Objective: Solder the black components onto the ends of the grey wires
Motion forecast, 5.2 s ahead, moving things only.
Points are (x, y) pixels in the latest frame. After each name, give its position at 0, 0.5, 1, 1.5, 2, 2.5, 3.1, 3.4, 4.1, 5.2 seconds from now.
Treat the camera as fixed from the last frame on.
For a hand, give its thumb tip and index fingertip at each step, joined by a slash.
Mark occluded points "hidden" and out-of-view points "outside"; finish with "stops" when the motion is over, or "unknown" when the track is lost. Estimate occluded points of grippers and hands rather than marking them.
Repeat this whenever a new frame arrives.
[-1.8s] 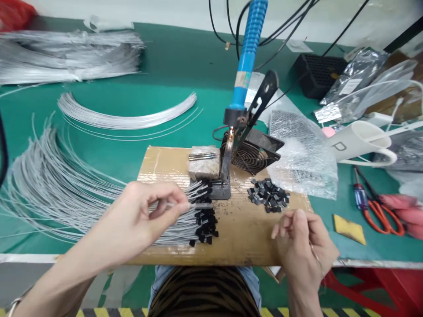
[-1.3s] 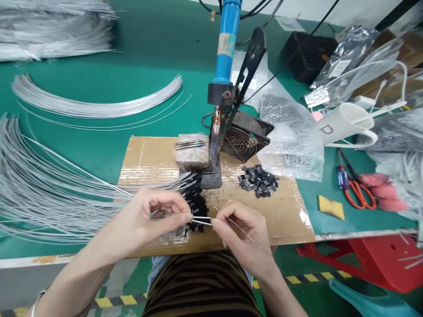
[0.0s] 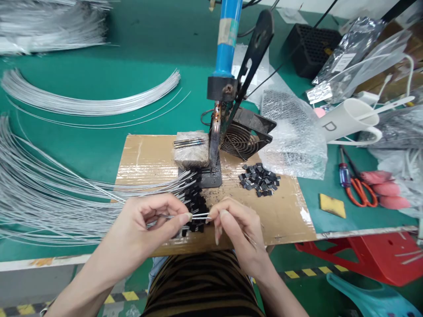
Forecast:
pair of grey wires: (102, 191) (108, 189) (112, 180) stops
thin solder wire: (243, 232) (234, 230) (255, 202) (242, 218) stops
left hand: (189, 214)/(184, 226) (201, 218)/(201, 226) (203, 205)/(201, 216) (205, 204)/(202, 215) (204, 204)/(201, 216) (205, 207)/(203, 219) (204, 204)/(202, 216) (204, 204)/(202, 215) (202, 203)/(202, 213) (202, 204)/(203, 210)
right hand: (218, 211)/(209, 224) (213, 217)/(214, 229) (268, 191)/(233, 194) (213, 207)/(206, 205) (214, 206)/(208, 207) (216, 205)/(212, 213) (214, 207)/(208, 207) (215, 203)/(210, 206) stops

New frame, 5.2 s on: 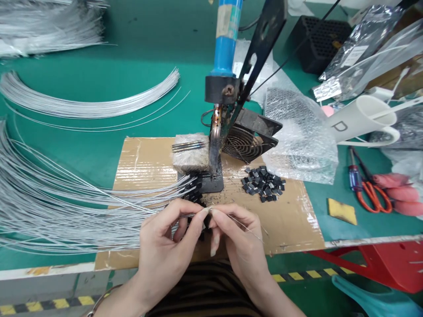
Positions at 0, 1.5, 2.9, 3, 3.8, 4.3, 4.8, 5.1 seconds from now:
thin solder wire: (245, 227) (250, 224) (243, 227) (243, 218) (257, 224) (266, 228) (258, 233) (256, 232)
small black component: hidden hidden hidden hidden (247, 182) (229, 206) (215, 213) (215, 213)
left hand: (202, 213)/(203, 219) (203, 215)/(204, 220) (202, 211)/(202, 214) (201, 208)/(201, 210) (199, 209)/(199, 212) (200, 210)/(199, 215) (207, 214)/(207, 222) (207, 215)/(207, 223)
right hand: (215, 212)/(210, 214) (220, 212)/(215, 216) (221, 209)/(211, 210) (248, 200)/(219, 205) (251, 180)/(248, 182) (232, 198)/(232, 207) (221, 203)/(221, 211) (219, 204)/(219, 212)

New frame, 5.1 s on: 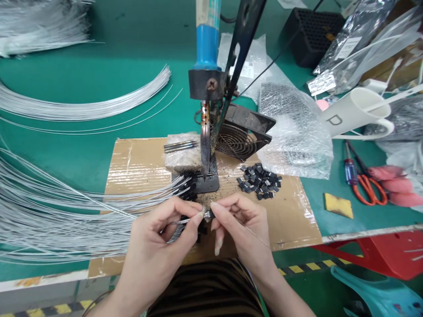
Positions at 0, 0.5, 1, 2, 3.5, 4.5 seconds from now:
pair of grey wires: (96, 202) (98, 198) (100, 191) (108, 173) (103, 170) (101, 171)
thin solder wire: (251, 232) (248, 230) (235, 209) (239, 207) (237, 205) (237, 211)
small black component: (210, 215) (209, 211) (208, 196) (205, 183) stops
left hand: (201, 217)/(201, 225) (202, 212)/(201, 222) (200, 197)/(200, 202) (200, 184)/(200, 189) stops
right hand: (213, 205)/(213, 214) (215, 205)/(213, 210) (239, 202)/(231, 202) (222, 192)/(229, 203) (222, 189)/(227, 200) (219, 193)/(225, 204)

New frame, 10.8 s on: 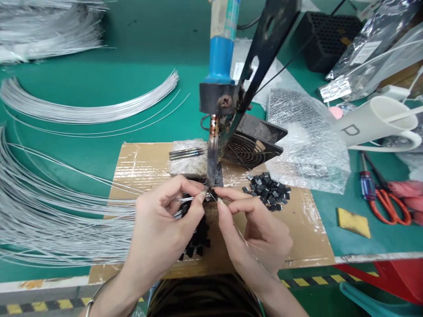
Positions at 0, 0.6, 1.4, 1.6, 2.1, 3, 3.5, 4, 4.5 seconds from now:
pair of grey wires: (104, 181) (105, 181) (104, 181) (104, 181) (104, 182) (104, 185) (77, 200) (93, 188) hidden
small black component: (210, 195) (210, 195) (210, 195) (210, 194) (210, 195) (209, 198) (177, 206) (165, 214) (165, 214)
left hand: (204, 195)/(204, 201) (205, 195)/(206, 201) (204, 195)/(204, 201) (204, 196)/(205, 202) (204, 197)/(205, 203) (202, 199)/(203, 206) (167, 214)/(171, 214) (150, 203)/(154, 201) (125, 200)/(108, 223)
right hand: (221, 209)/(223, 215) (220, 209)/(222, 215) (220, 208)/(222, 216) (220, 209)/(223, 215) (219, 209)/(221, 215) (224, 208)/(226, 218) (377, 211)/(326, 190) (360, 217)/(309, 200) unknown

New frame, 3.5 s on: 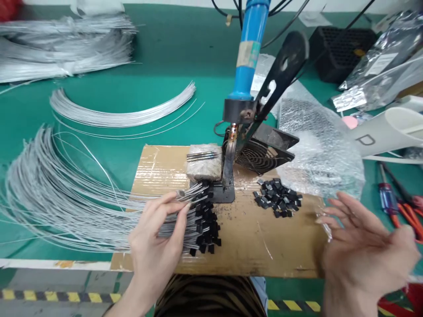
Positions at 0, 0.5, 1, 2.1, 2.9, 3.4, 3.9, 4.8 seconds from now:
pair of grey wires: (114, 189) (123, 181) hidden hidden hidden hidden hidden hidden
thin solder wire: hidden hidden hidden hidden hidden (246, 259) (245, 255) (258, 241)
small black component: (192, 203) (180, 210) (180, 210) (180, 210) (180, 210) hidden hidden hidden
pair of grey wires: (129, 137) (129, 137) (129, 137) (131, 137) (84, 161) (103, 207) (106, 204) (129, 192)
left hand: (183, 210)/(187, 209) (168, 198)/(172, 197) (147, 194)/(132, 213) (185, 116)/(181, 107) (173, 159)/(170, 167) (198, 244)/(189, 256) (208, 239)/(204, 250) (214, 217)/(213, 226)
right hand: (397, 223)/(341, 199) (379, 229)/(323, 208) unknown

